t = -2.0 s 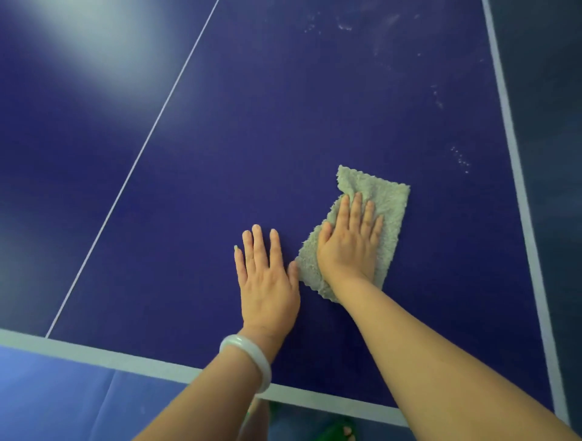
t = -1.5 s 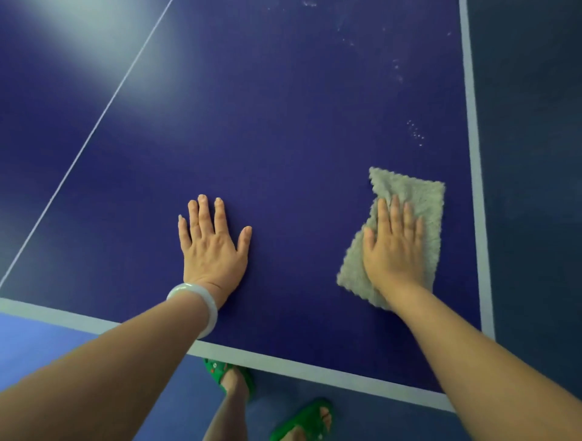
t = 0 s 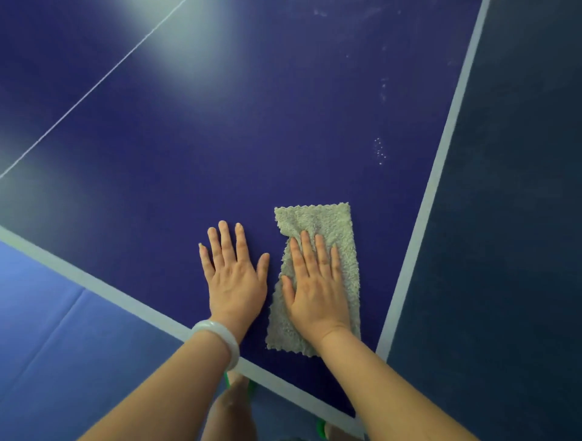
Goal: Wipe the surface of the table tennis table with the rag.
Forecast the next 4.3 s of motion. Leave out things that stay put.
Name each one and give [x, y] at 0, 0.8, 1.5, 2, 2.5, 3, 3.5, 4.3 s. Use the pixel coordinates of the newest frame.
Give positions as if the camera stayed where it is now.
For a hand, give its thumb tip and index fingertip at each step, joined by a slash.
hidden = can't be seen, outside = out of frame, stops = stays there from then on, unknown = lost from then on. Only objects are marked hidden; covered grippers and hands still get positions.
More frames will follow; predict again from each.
gray rag with scalloped edges: [315, 277] [372, 248] [361, 231] [363, 202] [358, 192] [389, 171] [385, 162] [315, 219]
left hand: [265, 252]/[234, 226] [268, 251]/[233, 225] [265, 250]/[233, 224] [264, 252]/[233, 227] [305, 222]/[266, 218] [336, 220]/[293, 226] [335, 219]/[292, 224] [300, 290]/[261, 303]
right hand: [289, 275]/[299, 240] [347, 261]/[336, 227] [335, 235]/[334, 201] [345, 216]/[327, 190] [337, 205]/[323, 176] [371, 187]/[353, 158] [368, 177]/[356, 149] [304, 248]/[273, 235]

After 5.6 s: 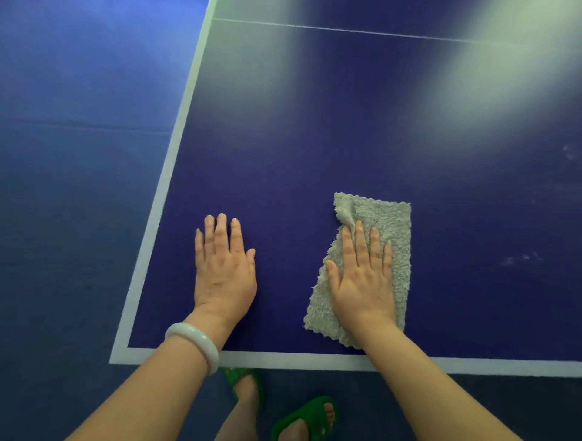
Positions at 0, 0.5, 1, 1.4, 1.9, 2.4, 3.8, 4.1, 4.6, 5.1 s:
gray rag with scalloped edges: [363, 268] [447, 283] [454, 266] [501, 257] [510, 272] [561, 306] [553, 299] outside outside outside
left hand: [248, 249]/[230, 222] [348, 242]/[326, 211] [343, 242]/[323, 213] [344, 239]/[321, 215] [350, 244]/[328, 219] [479, 253]/[427, 229] [465, 256]/[425, 230] [465, 256]/[424, 230] [467, 255]/[426, 230] [494, 251]/[463, 221]
right hand: [332, 260]/[352, 229] [418, 273]/[431, 240] [427, 256]/[438, 224] [475, 245]/[488, 218] [481, 266]/[490, 234] [529, 309]/[523, 270] [527, 296]/[526, 261] outside outside [567, 287]/[581, 249]

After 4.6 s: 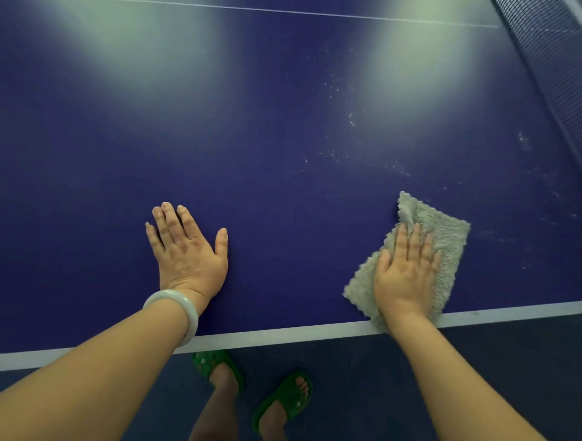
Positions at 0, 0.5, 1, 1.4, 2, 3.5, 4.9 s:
gray rag with scalloped edges: [412, 264] [344, 254] [311, 200] [334, 205] [398, 200] [411, 225] [453, 201]
left hand: [219, 230]/[174, 207] [246, 223]/[216, 195] [245, 202]/[213, 175] [245, 201]/[214, 176] [245, 202]/[215, 176] [294, 211]/[279, 187] [355, 215]/[329, 190]
right hand: [390, 251]/[412, 228] [313, 252]/[329, 213] [287, 201]/[283, 171] [305, 200]/[318, 167] [378, 181]/[401, 164] [388, 217]/[403, 191] [435, 189]/[452, 168]

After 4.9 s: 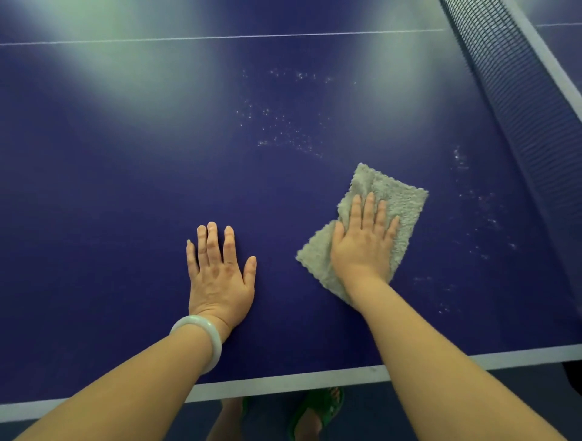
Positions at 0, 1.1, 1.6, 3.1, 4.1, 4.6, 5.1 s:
gray rag with scalloped edges: [366, 234] [452, 277] [474, 282] [526, 305] [543, 314] [544, 316] [524, 326]
left hand: [249, 256]/[225, 228] [350, 253]/[331, 219] [349, 253]/[330, 219] [407, 261]/[394, 229] stops
right hand: [344, 221]/[366, 197] [423, 260]/[452, 236] [449, 267]/[475, 241] [494, 284]/[530, 263] [509, 300]/[527, 268] [509, 305]/[524, 269] [490, 303]/[521, 283]

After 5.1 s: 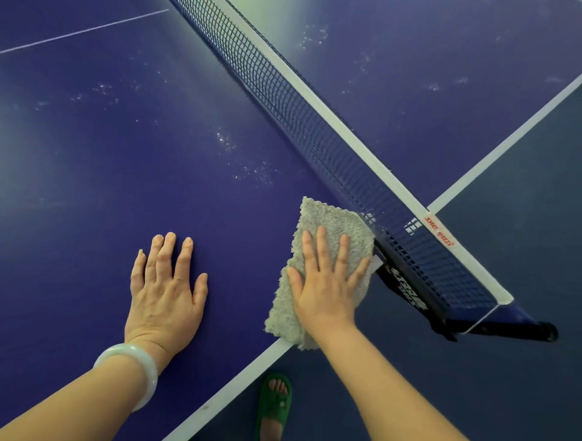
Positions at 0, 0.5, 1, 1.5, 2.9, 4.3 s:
gray rag with scalloped edges: [325, 271] [334, 265] [297, 240] [284, 207] [245, 143] [220, 163]
left hand: [202, 274]/[183, 243] [202, 274]/[184, 243] [201, 274]/[185, 244] [201, 275]/[185, 244] [180, 196]/[160, 178] [179, 195]/[159, 177]
right hand: [293, 267]/[312, 233] [302, 269]/[319, 235] [270, 244]/[270, 210] [256, 199]/[278, 167] [222, 140]/[237, 110] [196, 165]/[201, 132]

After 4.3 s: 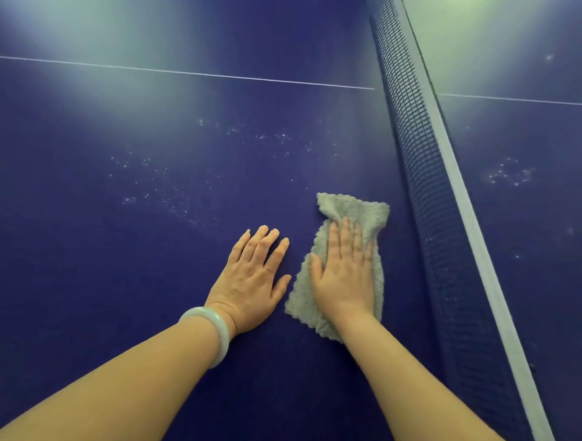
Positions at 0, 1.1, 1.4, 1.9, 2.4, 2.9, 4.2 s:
gray rag with scalloped edges: [341, 264] [357, 145] [372, 123] [366, 141] [366, 166] [326, 177] [249, 150]
left hand: [286, 274]/[279, 241] [292, 200]/[262, 187] [292, 199]/[262, 185] [292, 200]/[263, 187] [293, 198]/[264, 186] [210, 217]/[189, 200] [123, 239]/[93, 235]
right hand: [318, 254]/[340, 223] [337, 137]/[345, 113] [357, 112]/[368, 93] [346, 132]/[353, 113] [348, 155]/[363, 133] [303, 169]/[316, 144] [226, 143]/[237, 117]

